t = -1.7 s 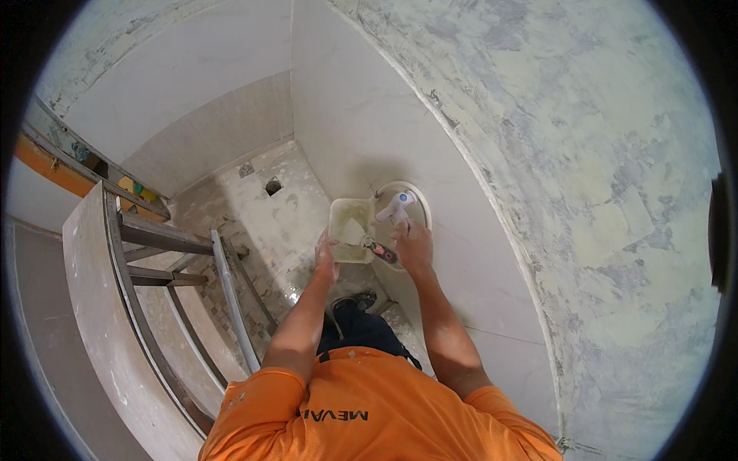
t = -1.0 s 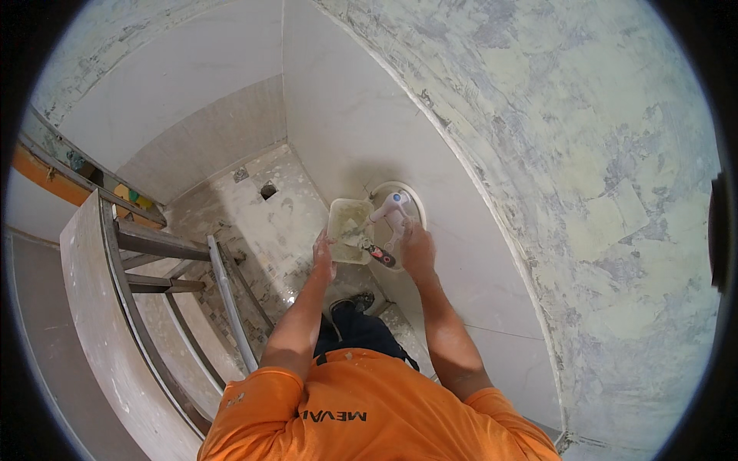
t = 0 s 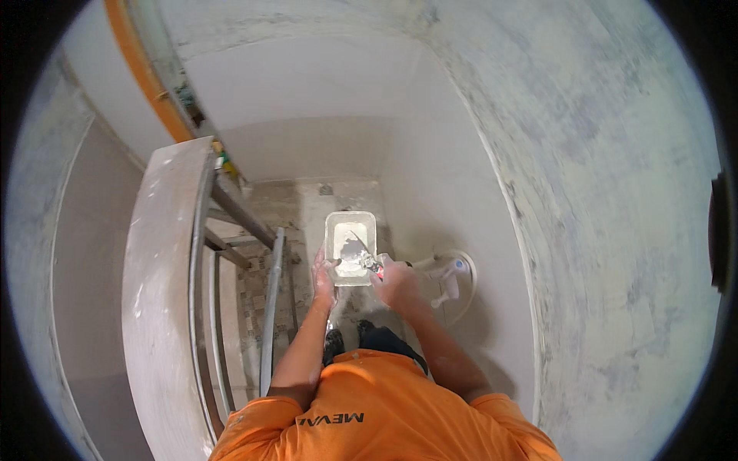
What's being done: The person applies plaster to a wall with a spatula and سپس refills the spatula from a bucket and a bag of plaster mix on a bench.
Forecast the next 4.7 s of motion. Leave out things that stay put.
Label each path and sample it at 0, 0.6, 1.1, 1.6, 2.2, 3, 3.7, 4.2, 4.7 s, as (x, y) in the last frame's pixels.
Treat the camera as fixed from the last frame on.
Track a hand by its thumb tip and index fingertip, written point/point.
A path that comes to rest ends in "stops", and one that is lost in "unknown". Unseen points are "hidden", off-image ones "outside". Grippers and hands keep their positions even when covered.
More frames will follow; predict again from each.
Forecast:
white rectangular plastic tub: (351, 248) (244, 277) (249, 271) (268, 250) (284, 264) (293, 254) (345, 265) (354, 263) (344, 256)
putty knife with black and red handle: (367, 259) (276, 254) (300, 247) (305, 235) (317, 241) (315, 265) (367, 274) (379, 267) (364, 263)
left hand: (331, 263)/(326, 243) (239, 306)/(214, 283) (241, 301)/(216, 280) (255, 280)/(234, 254) (266, 277)/(268, 267) (272, 272)/(269, 255) (325, 278)/(324, 262) (332, 272)/(332, 261) (325, 273)/(319, 251)
right hand: (373, 274)/(385, 267) (299, 264)/(300, 244) (324, 259)/(324, 241) (329, 252)/(331, 233) (337, 254)/(339, 235) (331, 270)/(336, 258) (384, 283)/(379, 269) (397, 274)/(390, 261) (382, 273)/(381, 258)

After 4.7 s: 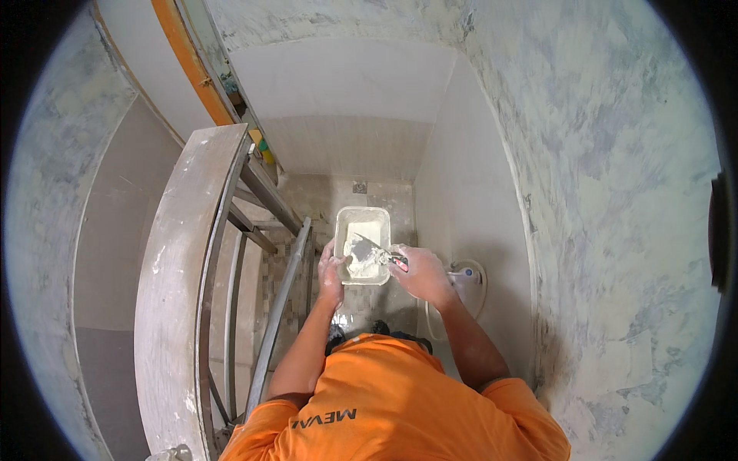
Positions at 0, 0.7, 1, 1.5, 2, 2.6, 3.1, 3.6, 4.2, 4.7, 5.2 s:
white rectangular plastic tub: (363, 245) (346, 243) (339, 242) (334, 246) (315, 232) (297, 225) (285, 225) (292, 236) (282, 251) (282, 252) (277, 258)
putty knife with black and red handle: (379, 255) (360, 248) (361, 233) (356, 241) (338, 221) (320, 242) (311, 235) (306, 231) (314, 269) (298, 269) (292, 282)
left hand: (342, 259)/(341, 238) (324, 251)/(327, 238) (316, 253)/(319, 239) (311, 253)/(318, 245) (296, 254)/(293, 228) (279, 250)/(272, 225) (270, 249)/(262, 228) (275, 262)/(270, 237) (264, 277)/(259, 252) (268, 281)/(263, 253) (262, 285)/(258, 258)
right hand: (395, 267)/(398, 253) (373, 265)/(376, 258) (372, 250)/(372, 240) (367, 252)/(371, 240) (352, 242)/(355, 229) (336, 255)/(341, 244) (324, 252)/(331, 241) (321, 247)/(326, 238) (324, 283)/(337, 280) (313, 285)/(312, 270) (311, 290)/(309, 281)

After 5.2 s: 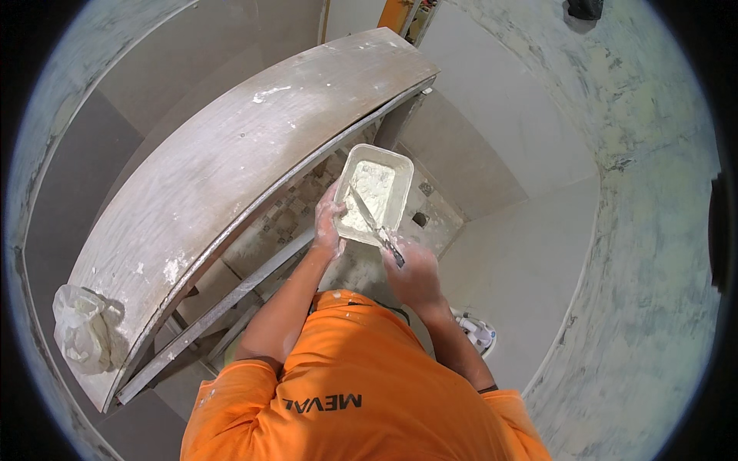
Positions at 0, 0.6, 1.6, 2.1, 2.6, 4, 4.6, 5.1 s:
white rectangular plastic tub: (372, 195) (383, 191) (374, 190) (377, 186) (371, 181) (369, 198) (397, 217) (431, 288)
putty knife with black and red handle: (377, 229) (388, 224) (392, 196) (388, 213) (395, 211) (390, 201) (425, 230) (451, 302)
left hand: (342, 206)/(350, 178) (354, 206)/(364, 180) (344, 197)/(354, 175) (351, 189)/(355, 174) (343, 186)/(349, 179) (342, 201)/(351, 192) (373, 211)/(382, 211) (419, 273)/(423, 280)
right hand: (389, 251)/(393, 241) (394, 239)/(397, 232) (395, 218)/(397, 215) (390, 241)/(398, 234) (401, 240)/(407, 229) (393, 225)/(399, 225) (423, 254)/(430, 256) (452, 316)/(453, 320)

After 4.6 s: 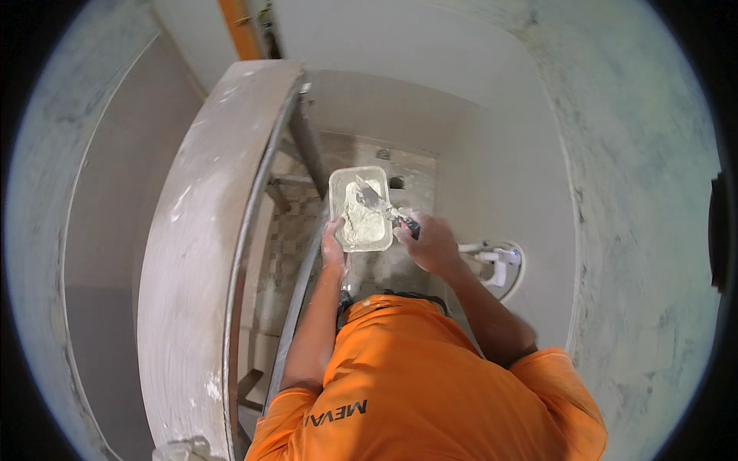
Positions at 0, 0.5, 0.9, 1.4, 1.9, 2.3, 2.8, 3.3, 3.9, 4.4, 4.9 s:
white rectangular plastic tub: (360, 209) (435, 243) (448, 252) (446, 247) (450, 244) (426, 247) (402, 225) (364, 191) (383, 178) (361, 170) (271, 190)
putty knife with black and red handle: (386, 209) (458, 247) (463, 263) (465, 257) (469, 254) (456, 266) (413, 246) (385, 231) (401, 210) (381, 190) (306, 251)
left hand: (336, 220)/(345, 212) (415, 238)/(425, 240) (432, 252)/(438, 251) (430, 249)/(434, 248) (433, 247)/(437, 237) (407, 251)/(410, 244) (377, 232)/(383, 224) (337, 197)/(339, 189) (349, 182)/(356, 169) (320, 177)/(329, 160) (239, 222)/(239, 190)
right hand: (398, 231)/(408, 226) (467, 259)/(472, 261) (469, 275)/(475, 272) (469, 271)/(473, 269) (466, 271)/(473, 275) (462, 282)/(469, 279) (419, 268)/(424, 261) (399, 246)/(402, 242) (411, 228)/(416, 227) (390, 217)/(400, 205) (334, 269)/(333, 242)

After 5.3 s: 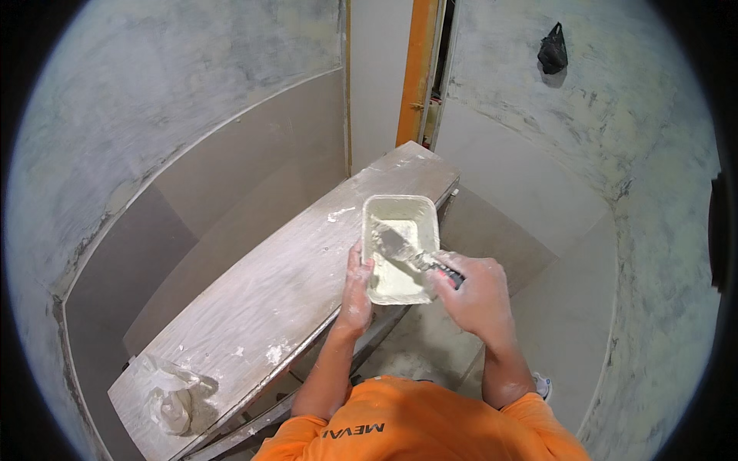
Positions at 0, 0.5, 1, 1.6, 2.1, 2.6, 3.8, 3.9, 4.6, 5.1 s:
white rectangular plastic tub: (400, 249) (429, 241) (477, 265) (481, 268) (497, 288) (478, 269) (485, 284) (480, 283) (464, 277) (461, 275)
putty knife with black and red handle: (421, 260) (453, 269) (488, 291) (506, 306) (513, 296) (513, 290) (491, 292) (479, 304) (468, 313) (466, 319)
left hand: (371, 259)/(374, 239) (400, 249)/(404, 234) (452, 264)/(457, 251) (456, 266)/(465, 254) (469, 281)/(481, 270) (448, 268)/(460, 255) (462, 282)/(467, 267) (457, 281)/(461, 267) (436, 279)/(447, 267) (432, 277)/(445, 267)
right hand: (436, 275)/(440, 262) (468, 280)/(470, 268) (498, 305)/(503, 303) (512, 326)/(516, 319) (514, 311)/(518, 311) (509, 314)/(518, 308) (488, 317)/(491, 309) (479, 327)/(481, 321) (468, 335)/(468, 328) (475, 340)/(474, 330)

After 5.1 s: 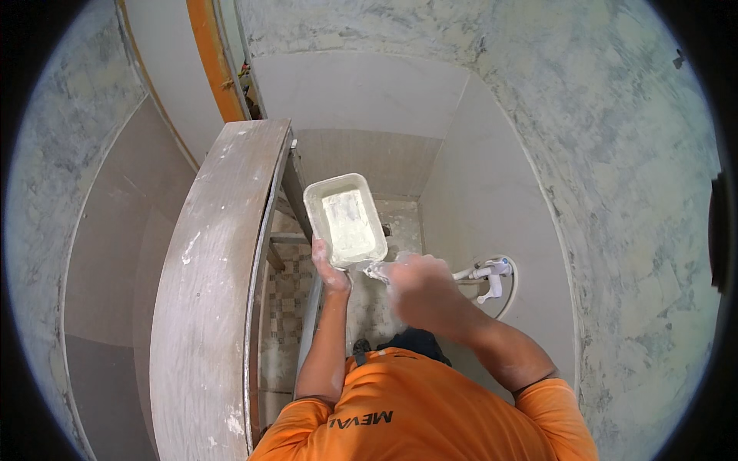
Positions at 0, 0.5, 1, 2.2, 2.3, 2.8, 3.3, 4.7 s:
white rectangular plastic tub: (345, 221) (344, 229) (341, 219) (345, 220) (344, 219) (364, 221) (368, 219) (370, 226)
putty knife with black and red handle: (371, 270) (363, 268) (357, 267) (360, 268) (363, 266) (374, 269) (382, 261) (382, 219)
left hand: (318, 242)/(325, 224) (317, 251)/(321, 229) (320, 243)/(318, 229) (324, 235)/(323, 222) (325, 235)/(326, 223) (344, 233)/(338, 222) (348, 230)/(344, 222) (344, 236)/(347, 232)
right hand: (395, 284)/(387, 275) (380, 284)/(377, 279) (368, 290)/(365, 281) (372, 287)/(366, 274) (374, 288)/(368, 273) (386, 286)/(385, 278) (400, 277)/(395, 268) (408, 233)/(405, 220)

